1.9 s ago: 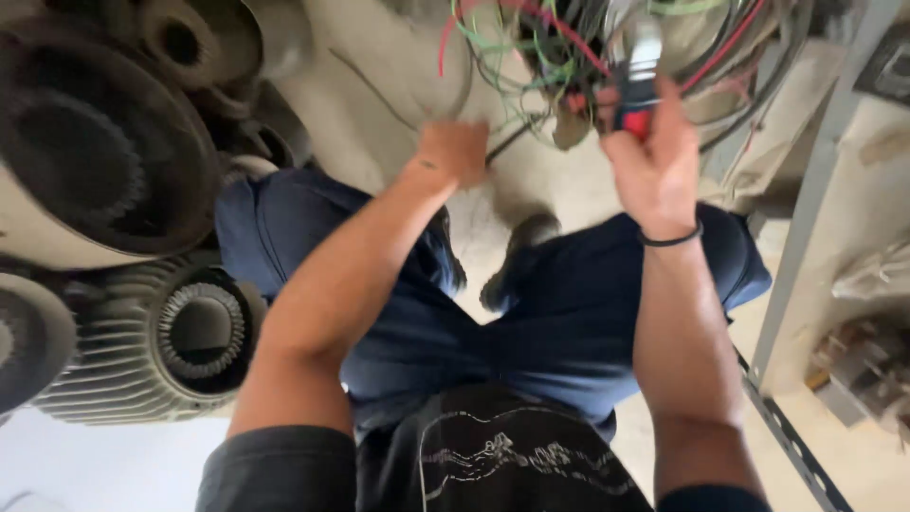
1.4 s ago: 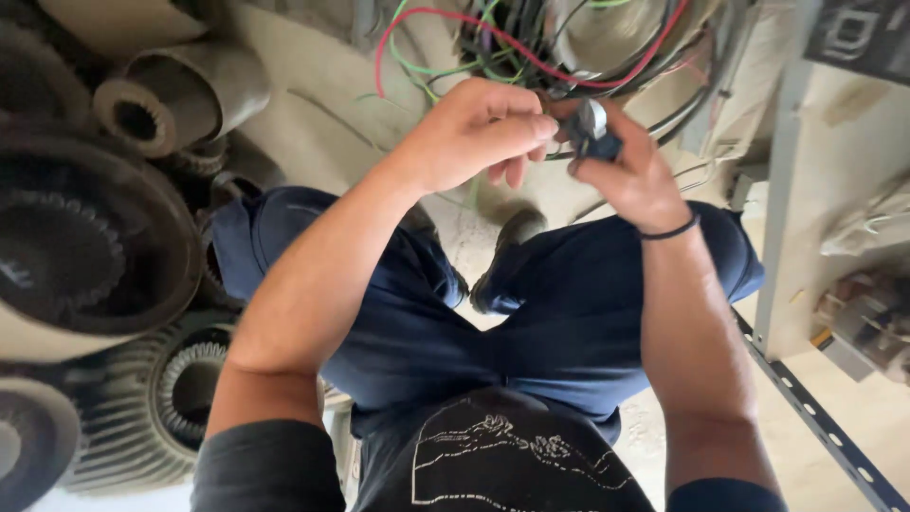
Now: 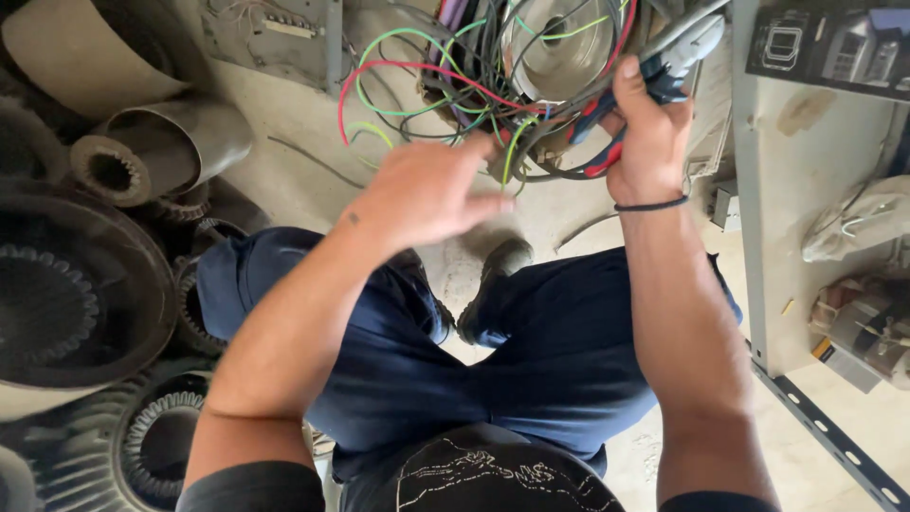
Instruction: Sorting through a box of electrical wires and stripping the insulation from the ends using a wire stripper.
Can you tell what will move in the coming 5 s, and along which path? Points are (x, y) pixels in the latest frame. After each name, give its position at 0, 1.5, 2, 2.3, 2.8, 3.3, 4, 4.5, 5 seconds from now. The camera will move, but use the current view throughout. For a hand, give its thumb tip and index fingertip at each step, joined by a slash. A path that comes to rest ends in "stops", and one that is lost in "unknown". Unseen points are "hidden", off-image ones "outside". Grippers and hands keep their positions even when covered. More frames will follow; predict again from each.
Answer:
cutting pliers with red and blue handles: (647, 88) (512, 280) (536, 287) (523, 303) (501, 319) (497, 310) (496, 303) (499, 311) (502, 311)
round metal motor with attached wires: (559, 38) (559, 38) (577, 47) (583, 47) (334, 27) (301, 12) (321, 15) stops
left hand: (508, 206)/(483, 156) (502, 103)/(507, 72) (557, 103)/(553, 93) (543, 92)/(552, 82) (324, 46)/(312, 34) (294, 43)/(284, 38) unknown
right hand: (632, 68)/(623, 71) (508, 273)/(507, 266) (548, 291)/(546, 277) (527, 300)/(525, 290) (499, 311)/(500, 305) (504, 308)/(501, 297) (507, 314)/(501, 287) (512, 321)/(506, 293) (522, 321)/(510, 290)

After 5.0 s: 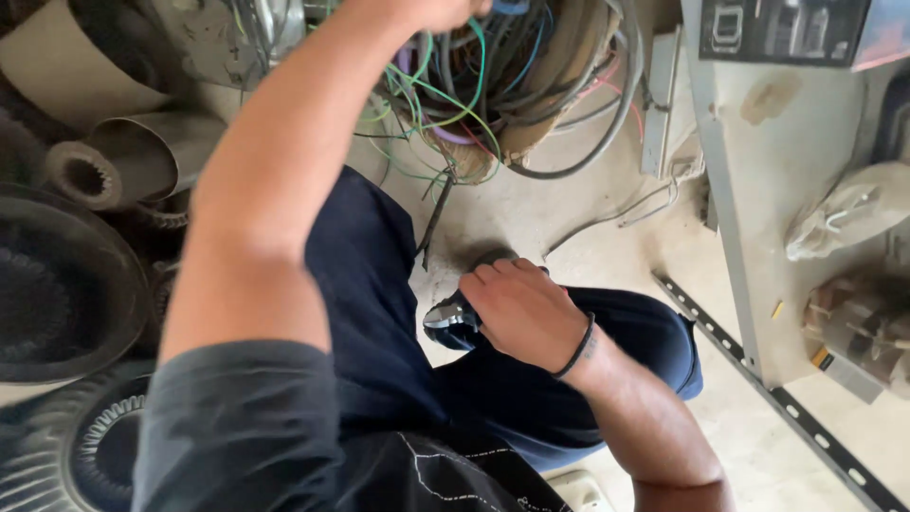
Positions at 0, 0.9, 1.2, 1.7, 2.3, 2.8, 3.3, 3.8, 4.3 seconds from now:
cutting pliers with red and blue handles: (466, 309) (465, 311) (463, 317) (473, 305) (683, 242) (740, 207) (674, 206) (597, 277) (584, 271)
light blue wire: hidden hidden (538, 27) (355, 93) (568, 247) (576, 209) (521, 190) (547, 137) (542, 201)
right hand: (487, 319)/(473, 287) (481, 310)/(476, 291) (482, 317)/(476, 297) (486, 306)/(481, 291) (690, 247)/(679, 226) (691, 184)/(725, 176) (622, 187)/(648, 182) (556, 243)/(562, 238) (537, 244)/(551, 239)

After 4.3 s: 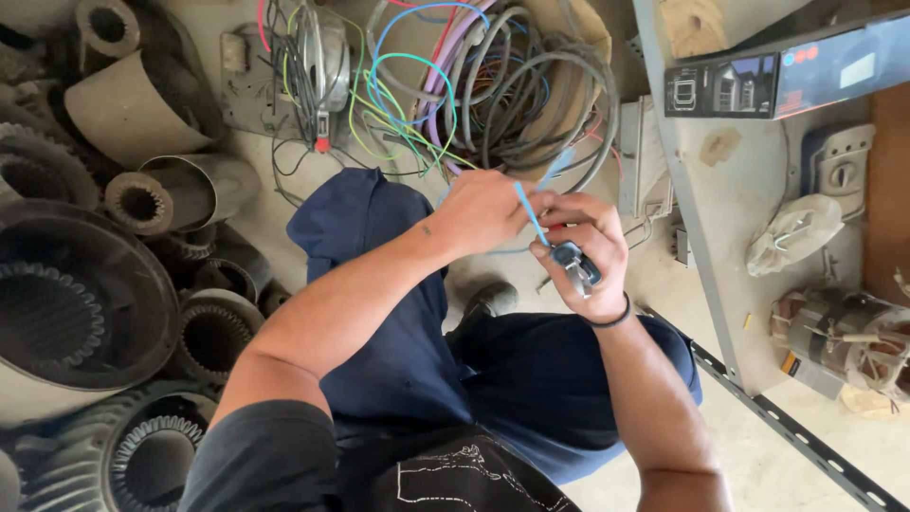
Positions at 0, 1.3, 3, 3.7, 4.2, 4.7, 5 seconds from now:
cutting pliers with red and blue handles: (572, 263) (572, 239) (480, 313) (492, 317) (541, 326) (555, 283) (540, 275)
light blue wire: (533, 210) (512, 230) (451, 199) (449, 238) (546, 265) (539, 234) (534, 216)
cardboard box of wires: (519, 88) (519, 88) (521, 120) (549, 93) (547, 115) (501, 131) (501, 131)
thin black wire: (284, 159) (284, 159) (284, 159) (284, 159) (284, 159) (284, 159) (273, 224)
left hand: (546, 200)/(520, 213) (526, 241)/(522, 245) (483, 124)/(484, 104) (527, 151)/(523, 158) (623, 220)/(622, 211) (365, 226)/(363, 211) (327, 263)/(327, 252)
right hand: (531, 242)/(542, 238) (538, 227)/(545, 219) (503, 325)/(466, 291) (499, 329)/(475, 300) (546, 341)/(527, 317) (560, 294)/(559, 284) (543, 285)/(535, 275)

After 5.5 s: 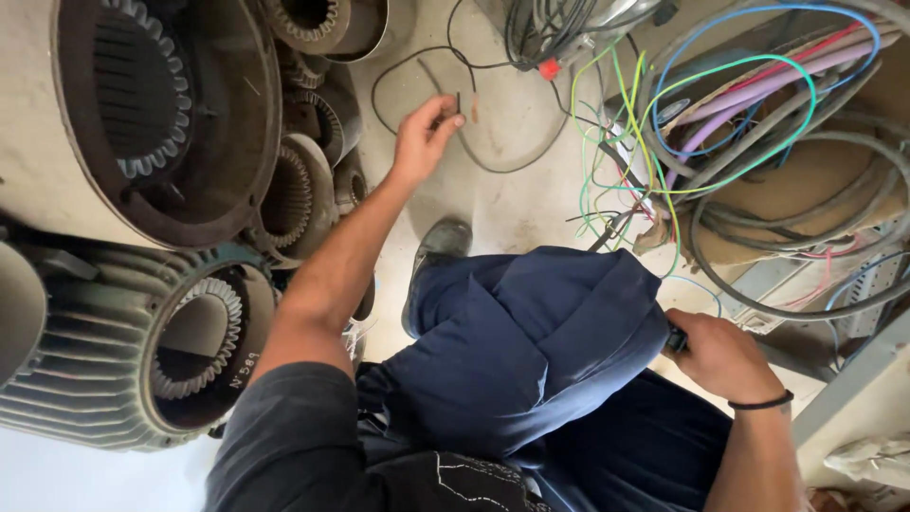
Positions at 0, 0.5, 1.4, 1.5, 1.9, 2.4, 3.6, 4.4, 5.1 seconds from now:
cutting pliers with red and blue handles: (675, 338) (670, 341) (658, 356) (657, 358) (658, 367) (663, 380) (656, 376) stops
tangle of green and yellow wires: (682, 135) (682, 135) (675, 86) (606, 90) (808, 159) stops
coil of thick grey cable: (803, 220) (803, 220) (803, 220) (803, 220) (803, 220) (803, 220) (759, 193) (809, 25) outside
looped grey cable with blue wire: (761, 78) (761, 78) (761, 78) (761, 78) (761, 78) hidden outside stops
thin black wire: (427, 71) (668, 131) stops
left hand: (458, 123)/(456, 111) (564, 182)/(571, 169) (605, 87)/(605, 80) (541, 63)/(546, 76) (577, 145)/(595, 104) unknown
right hand: (669, 350)/(669, 331) (671, 352)/(673, 328) (675, 370)/(666, 348) (675, 375)/(667, 353) (678, 372)/(676, 358) (677, 382)/(674, 362) (655, 374)/(654, 361) (645, 368)/(646, 357) (650, 372)/(645, 359)

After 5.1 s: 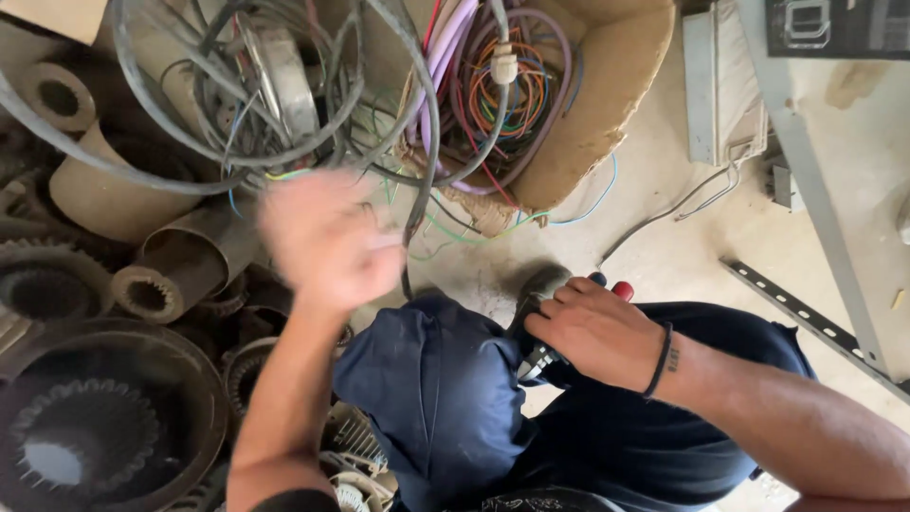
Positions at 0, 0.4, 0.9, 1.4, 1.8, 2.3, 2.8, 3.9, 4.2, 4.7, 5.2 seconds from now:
cutting pliers with red and blue handles: (557, 338) (554, 351) (565, 342) (586, 377) (596, 382) (612, 374) (620, 378) (628, 379) (633, 383) (637, 382) (641, 376)
grey cable with white connector: (500, 78) (502, 62) (304, 119) (439, 127) stops
cardboard box of wires: (537, 100) (537, 100) (537, 100) (537, 100) (540, 97) (572, 124) stops
coil of orange and multicolored wires: (505, 92) (505, 92) (505, 92) (505, 92) (505, 92) (505, 92) (505, 92) (528, 117) (575, 130) stops
left hand: (372, 228)/(361, 232) (480, 137)/(508, 116) (354, 199)/(339, 159) (421, 209)/(427, 197) (535, 214)/(501, 192) (500, 171)/(504, 171) (509, 100)/(500, 92) (487, 95)/(484, 94) (537, 140)/(549, 133) (512, 156)/(533, 145) (495, 80)/(490, 85)
right hand: (555, 337)/(545, 329) (559, 339)/(547, 339) (570, 333)/(553, 329) (582, 368)/(573, 354) (599, 383)/(575, 358) (622, 378)/(590, 348) (629, 380)/(597, 347) (643, 384)/(602, 340) (648, 388)/(605, 343) (654, 387)/(610, 340) (656, 381)/(615, 332)

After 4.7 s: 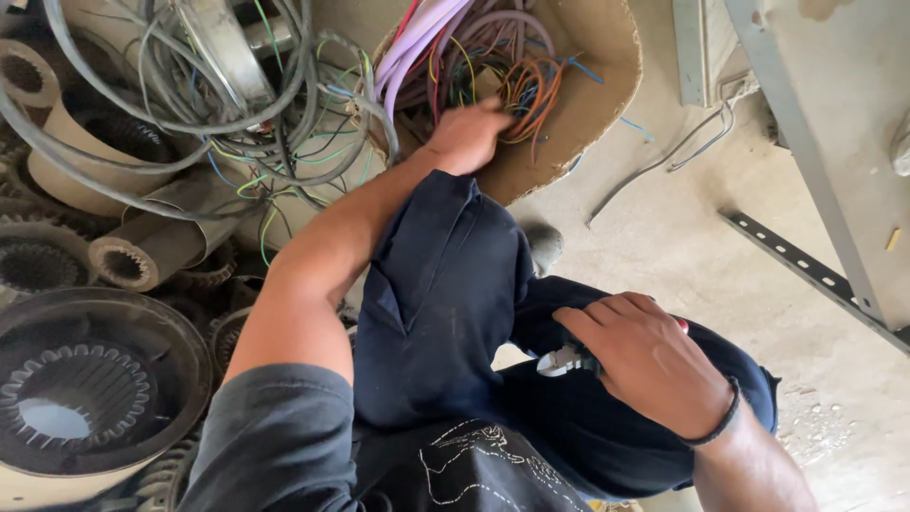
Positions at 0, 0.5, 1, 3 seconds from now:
cutting pliers with red and blue handles: (589, 356) (594, 349) (618, 282) (864, 257)
short blue and brown wires: hidden hidden (544, 86) (550, 223)
left hand: (488, 130)/(511, 116) (482, 51)/(478, 57) (510, 112)/(499, 113) (554, 502)/(546, 504)
right hand: (608, 360)/(560, 313) (611, 354)/(567, 304) (605, 296)/(590, 255) (845, 200)/(844, 200)

